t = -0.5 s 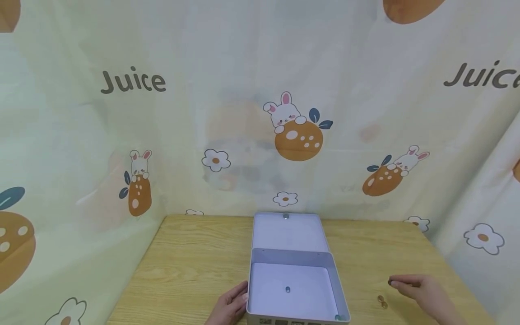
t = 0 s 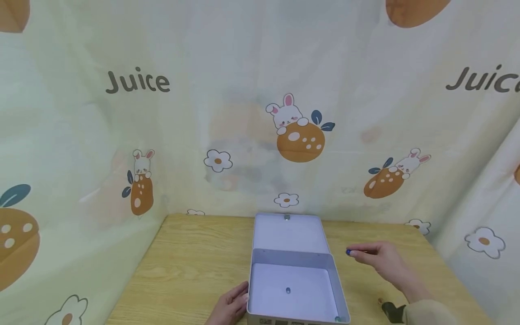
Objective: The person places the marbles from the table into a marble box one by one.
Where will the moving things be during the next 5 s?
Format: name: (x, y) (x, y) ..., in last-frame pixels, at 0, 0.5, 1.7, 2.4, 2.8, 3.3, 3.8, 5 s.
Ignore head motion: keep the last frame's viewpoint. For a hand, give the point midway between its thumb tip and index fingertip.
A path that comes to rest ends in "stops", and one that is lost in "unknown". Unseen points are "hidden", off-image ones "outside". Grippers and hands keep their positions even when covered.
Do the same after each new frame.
dark blue marble: (349, 252) (295, 268) (313, 306) (313, 306) (313, 306) hidden hidden hidden
right hand: (353, 249) (303, 265) (319, 257) (390, 265) (386, 289) (380, 295) (379, 292) (308, 269)

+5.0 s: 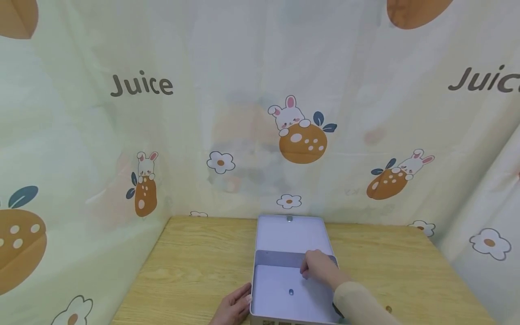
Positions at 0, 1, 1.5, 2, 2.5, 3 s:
amber marble: (388, 309) (388, 309) (388, 309) (388, 307) (386, 295) (384, 283)
right hand: (311, 270) (350, 254) (391, 276) (391, 304) (390, 304) (389, 278)

